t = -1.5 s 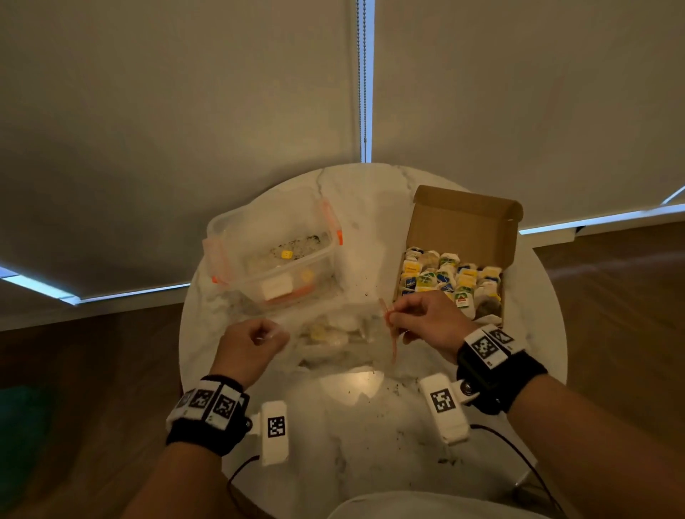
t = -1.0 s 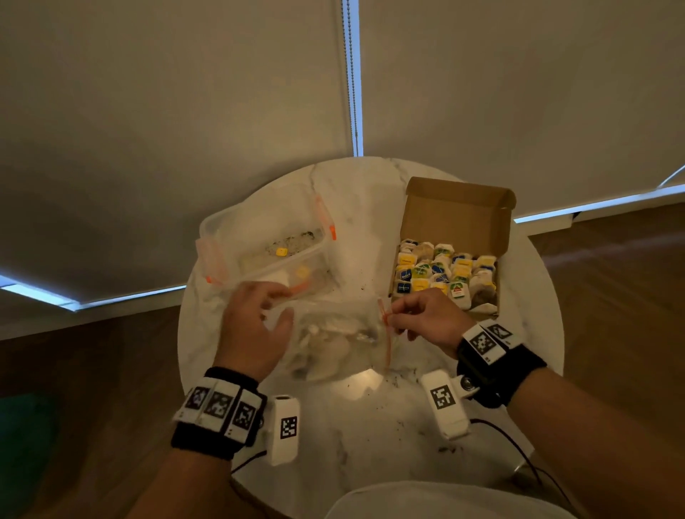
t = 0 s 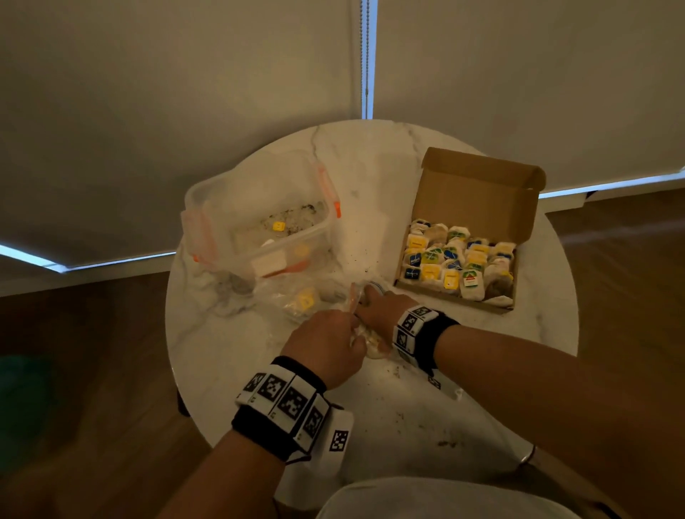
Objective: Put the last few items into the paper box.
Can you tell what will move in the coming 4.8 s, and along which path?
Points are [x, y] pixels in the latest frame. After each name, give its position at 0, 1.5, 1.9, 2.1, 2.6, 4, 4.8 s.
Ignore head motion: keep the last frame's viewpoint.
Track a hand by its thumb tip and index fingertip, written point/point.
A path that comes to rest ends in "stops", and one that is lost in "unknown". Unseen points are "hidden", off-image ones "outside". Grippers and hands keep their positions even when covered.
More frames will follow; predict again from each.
clear zip bag: [310, 303] [326, 352] [361, 417] stops
bunch of tea bags: [370, 334] [454, 269] [375, 335] [365, 330] [365, 325] [355, 309] [335, 316]
left hand: [361, 329]/[359, 321] [424, 329]/[426, 322] [353, 277]/[420, 295] [358, 283]/[396, 291] [344, 277]/[389, 280] [348, 271]/[364, 269] [333, 296]/[343, 277]
right hand: [373, 336]/[359, 306] [421, 288]/[419, 262] [367, 348]/[350, 317] [355, 357]/[348, 297] [389, 314]/[381, 278] [378, 313]/[379, 301] [447, 217]/[445, 219]

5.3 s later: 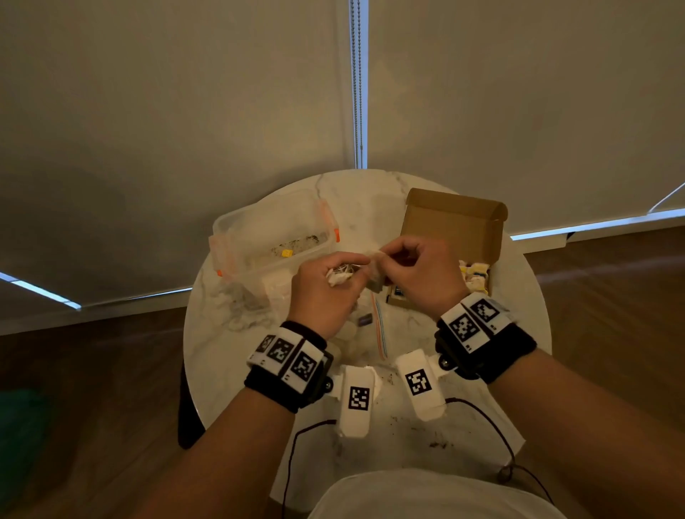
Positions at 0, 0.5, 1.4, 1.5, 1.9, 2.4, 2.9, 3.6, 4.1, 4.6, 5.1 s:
bunch of tea bags: [341, 275] [327, 259] [323, 238] [324, 237] [330, 260] [333, 275] [334, 273] [334, 289] [342, 288] [340, 291] [323, 285]
tea bag with blue tag: [374, 270] [366, 263] [367, 248] [367, 248] [374, 277] [371, 287] [375, 287] [371, 274] [380, 264] [346, 267] [357, 259]
left hand: [368, 267]/[369, 259] [358, 254]/[360, 255] [356, 230]/[357, 237] [355, 231]/[356, 236] [363, 258]/[364, 264] [366, 272]/[365, 276] [364, 266]/[366, 273] [359, 265]/[367, 265] [328, 235]/[378, 262] [335, 241]/[368, 263] [351, 271]/[355, 260]
right hand: [377, 254]/[376, 256] [368, 271]/[368, 270] [381, 323]/[362, 313] [386, 320]/[369, 312] [387, 269]/[382, 271] [379, 268]/[372, 261] [384, 282]/[379, 261] [375, 264]/[374, 264] [351, 270]/[344, 258] [356, 263]/[353, 259] [388, 240]/[393, 237]

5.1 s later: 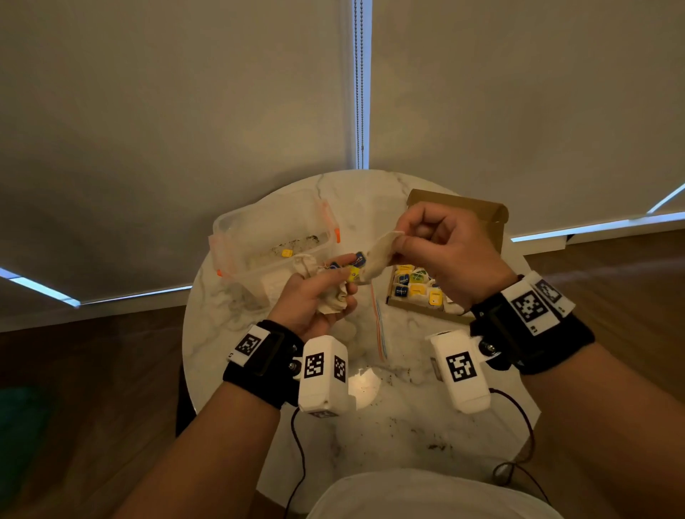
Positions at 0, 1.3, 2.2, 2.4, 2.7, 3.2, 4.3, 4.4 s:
bunch of tea bags: [324, 286] [325, 252] [323, 240] [328, 251] [332, 274] [333, 273] [333, 265] [336, 267]
tea bag with blue tag: [359, 260] [353, 229] [363, 221] [367, 232] hidden hidden [369, 272] [371, 274]
tea bag with yellow-green tag: [380, 255] [373, 251] [379, 243] [384, 258] [382, 281] [380, 279] [371, 261] [370, 264]
left hand: [352, 272]/[356, 261] [362, 237]/[360, 234] [366, 229]/[365, 226] [370, 242]/[372, 240] [371, 268]/[373, 266] [372, 262]/[371, 264] [369, 270]/[361, 245] [368, 269]/[365, 260]
right hand: [390, 241]/[395, 239] [383, 271]/[382, 263] [383, 296]/[379, 292] [389, 265]/[385, 264] [399, 233]/[394, 219] [388, 260]/[382, 245] [385, 261]/[379, 256] [384, 261]/[378, 257]

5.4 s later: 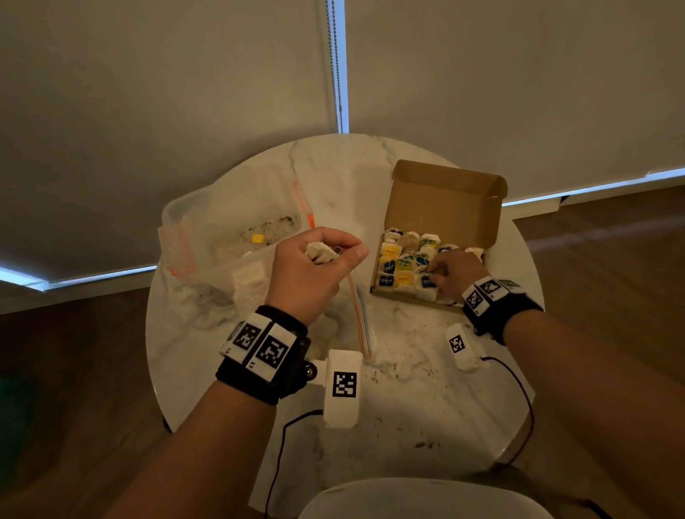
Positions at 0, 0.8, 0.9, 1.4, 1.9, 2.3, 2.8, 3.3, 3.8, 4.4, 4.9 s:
bunch of tea bags: [322, 253] [312, 249] [312, 250] [339, 299] [332, 307] [346, 318] [334, 307] [318, 311] [307, 281] [312, 287] [324, 270]
tea bag with yellow tag: hidden hidden hidden hidden [356, 238] [343, 253] [338, 281] [345, 292] [357, 293] [353, 285] [390, 242]
left hand: [361, 247]/[356, 245] [345, 238]/[345, 245] [339, 232]/[344, 242] [329, 272]/[361, 266] [331, 310]/[352, 272] [343, 299]/[364, 285] [327, 289]/[356, 281] [328, 279]/[341, 272] [348, 275]/[342, 276] [350, 277]/[335, 257] [356, 256]/[358, 258]
right hand: [433, 276]/[431, 271] [433, 293]/[428, 294] [426, 282]/[427, 287] [327, 258]/[328, 254] [372, 213]/[365, 210] [365, 235]/[348, 230] [359, 301]/[338, 278] [363, 286]/[361, 282] [363, 289]/[364, 285] [355, 271]/[341, 234] [396, 246]/[396, 240]

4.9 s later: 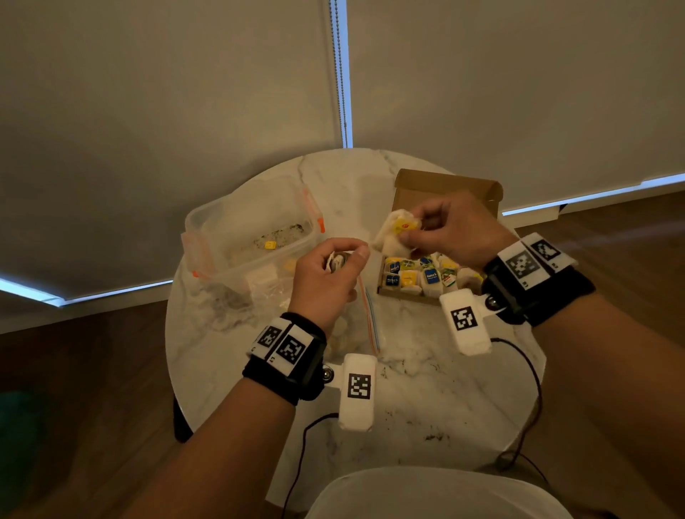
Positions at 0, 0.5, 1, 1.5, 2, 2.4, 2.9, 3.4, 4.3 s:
bunch of tea bags: [337, 261] [338, 263] [341, 264] [343, 276] [333, 284] hidden hidden hidden hidden
tea bag with yellow tag: [396, 232] [446, 281] stops
tea bag with blue tag: hidden hidden hidden hidden hidden [360, 258] [369, 245] [365, 245] [356, 238]
tea bag with blue tag: hidden hidden hidden hidden hidden [309, 270] [321, 265] [320, 251] [306, 237]
left hand: [366, 248]/[367, 249] [366, 251]/[368, 257] [358, 247]/[366, 252] [343, 249]/[363, 242] [331, 265]/[352, 246] [321, 264]/[344, 261] [366, 254]/[366, 246] [351, 239]/[357, 244] [337, 226]/[344, 232]
right hand: [401, 239]/[401, 233] [446, 285]/[458, 280] [449, 278]/[459, 268] [407, 241]/[402, 240] [346, 306]/[343, 283] [376, 247]/[376, 246] [374, 235]/[379, 238] [362, 267]/[364, 266] [374, 318]/[361, 314]

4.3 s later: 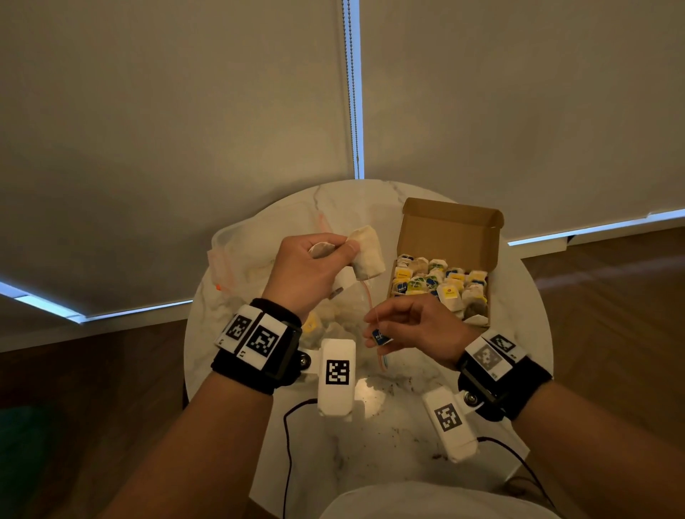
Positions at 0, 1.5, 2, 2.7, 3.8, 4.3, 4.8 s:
tea bag with blue tag: [366, 253] [384, 294] [375, 283] [338, 262] [355, 231] [358, 232] [365, 252]
tea bag with blue tag: [322, 250] [340, 288] [342, 293] [362, 282] [369, 259] [372, 261] [377, 283]
left hand: [350, 241]/[355, 246] [372, 282]/[377, 286] [333, 244]/[379, 281] [336, 263]/[348, 269] [356, 243]/[361, 243] [357, 244]/[362, 244] [365, 265]/[371, 265]
right hand: [381, 327]/[369, 323] [388, 286]/[383, 279] [381, 275]/[381, 267] [375, 271]/[375, 269] [375, 307]/[369, 309] [381, 328]/[374, 324] [394, 266]/[390, 261]

